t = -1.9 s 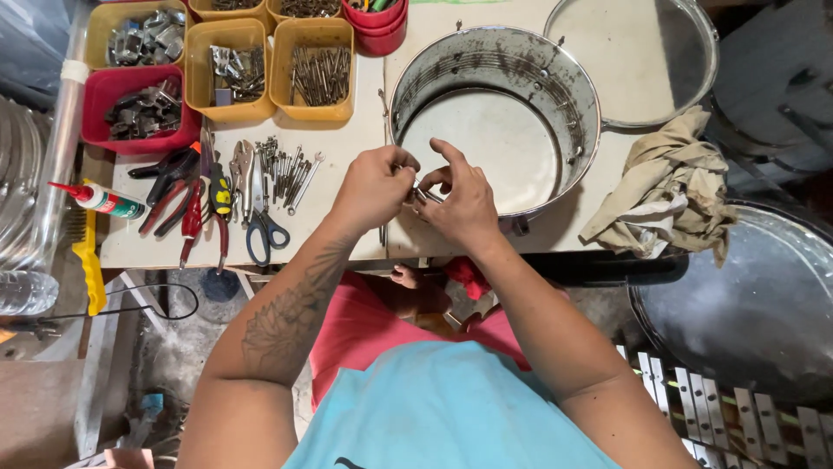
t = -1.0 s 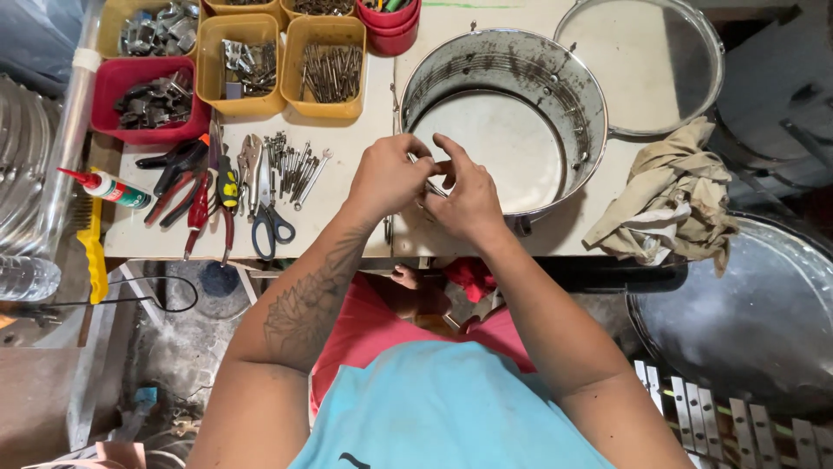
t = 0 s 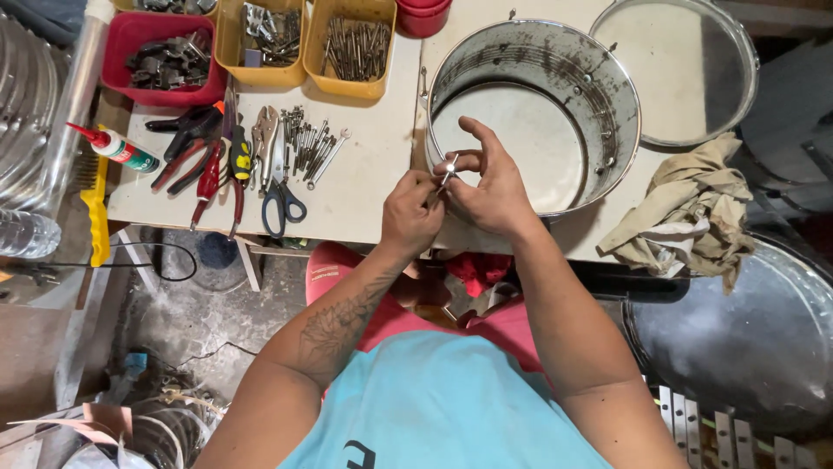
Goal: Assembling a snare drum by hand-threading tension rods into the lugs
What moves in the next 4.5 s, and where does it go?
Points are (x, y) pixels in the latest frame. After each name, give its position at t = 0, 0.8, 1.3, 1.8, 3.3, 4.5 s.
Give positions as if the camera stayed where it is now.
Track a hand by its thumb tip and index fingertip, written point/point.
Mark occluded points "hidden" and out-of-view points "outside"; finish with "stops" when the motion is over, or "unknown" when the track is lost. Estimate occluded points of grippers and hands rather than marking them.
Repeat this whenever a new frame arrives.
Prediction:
right hand: (445, 184)/(458, 122) (424, 192)/(451, 144) (449, 180)/(445, 156) (488, 187)/(475, 181) (476, 145)/(451, 125) (446, 177)/(450, 170)

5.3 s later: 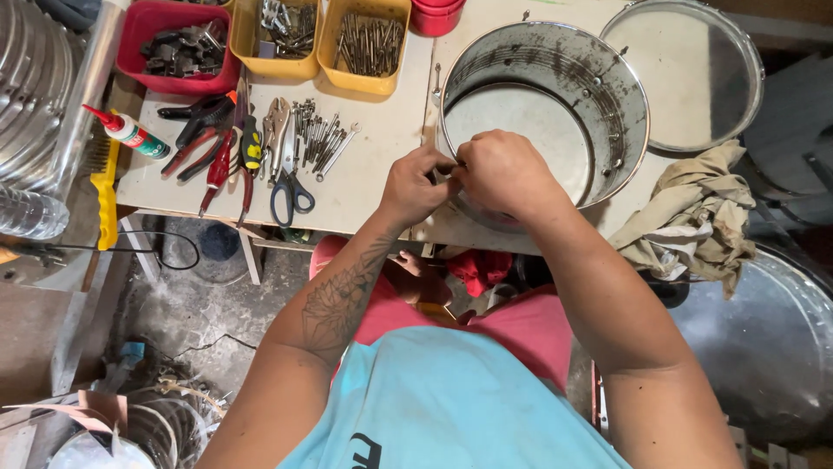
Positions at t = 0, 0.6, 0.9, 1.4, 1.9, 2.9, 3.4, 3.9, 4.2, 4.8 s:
steel tension rod: (445, 172) (445, 173) (447, 175) (446, 174) (444, 176) (446, 178) (443, 178) (443, 177) (446, 174) (417, 164)
left hand: (465, 179)/(456, 171) (459, 171)/(451, 175) (467, 180)/(456, 174) (472, 183)/(455, 176) (462, 176)/(451, 176) (458, 170)/(454, 179) (459, 173)/(454, 182) (466, 172)/(456, 176) (469, 180)/(454, 177) (424, 175)/(414, 174)
right hand: (461, 171)/(469, 168) (462, 170)/(471, 169) (461, 177)/(456, 174) (462, 172)/(465, 172) (463, 171)/(476, 171) (460, 173)/(477, 171) (458, 174)/(474, 167) (462, 174)/(471, 164) (467, 174)/(455, 170) (459, 160)/(476, 146)

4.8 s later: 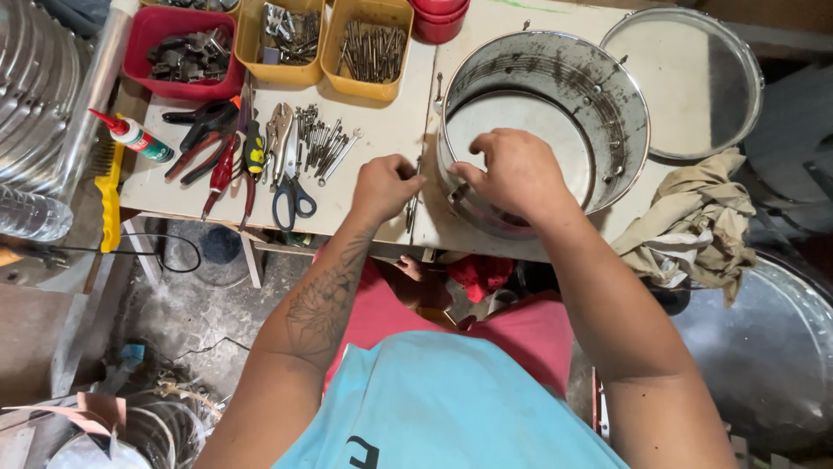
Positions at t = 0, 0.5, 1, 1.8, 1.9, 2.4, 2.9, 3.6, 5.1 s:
metal snare drum shell: (544, 130) (544, 127) (542, 125) (561, 125) stops
left hand: (425, 180)/(415, 179) (402, 207)/(400, 199) (420, 174)/(415, 158) (480, 188)/(474, 186) (483, 193)/(479, 188) (477, 191)/(481, 195) (482, 192)/(475, 191) stops
right hand: (459, 166)/(477, 152) (455, 175)/(468, 182) (519, 195)/(528, 196) (482, 183)/(489, 180) (481, 185)/(487, 181) (482, 187)/(492, 179) (483, 197)/(477, 187) (477, 194)/(478, 175) (488, 193)/(485, 185)

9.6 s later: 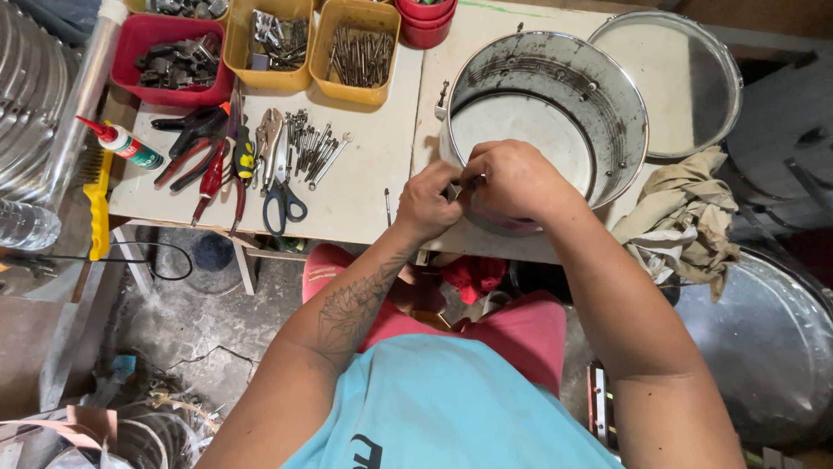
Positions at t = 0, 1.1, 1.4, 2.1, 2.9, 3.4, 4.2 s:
left hand: (472, 190)/(466, 185) (468, 188)/(463, 189) (468, 181)/(461, 191) (472, 187)/(461, 184) (468, 179)/(457, 175) (376, 208)/(371, 203) (459, 212)/(456, 194)
right hand: (479, 188)/(467, 186) (468, 190)/(467, 183) (472, 184)/(478, 174) (475, 185)/(467, 176) (474, 177)/(465, 164) (454, 161)/(468, 154) (522, 186)/(528, 183)

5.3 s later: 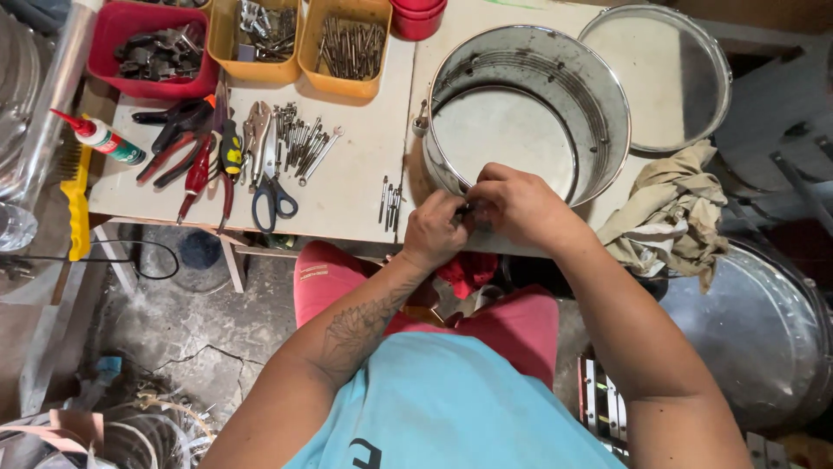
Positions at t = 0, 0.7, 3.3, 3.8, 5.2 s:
left hand: (457, 219)/(465, 205) (465, 210)/(465, 208) (472, 211)/(465, 208) (469, 210)/(464, 209) (476, 209)/(468, 208)
right hand: (478, 215)/(477, 200) (472, 209)/(474, 193) (643, 209)/(636, 170) (475, 208)/(478, 198) (473, 217)/(470, 197)

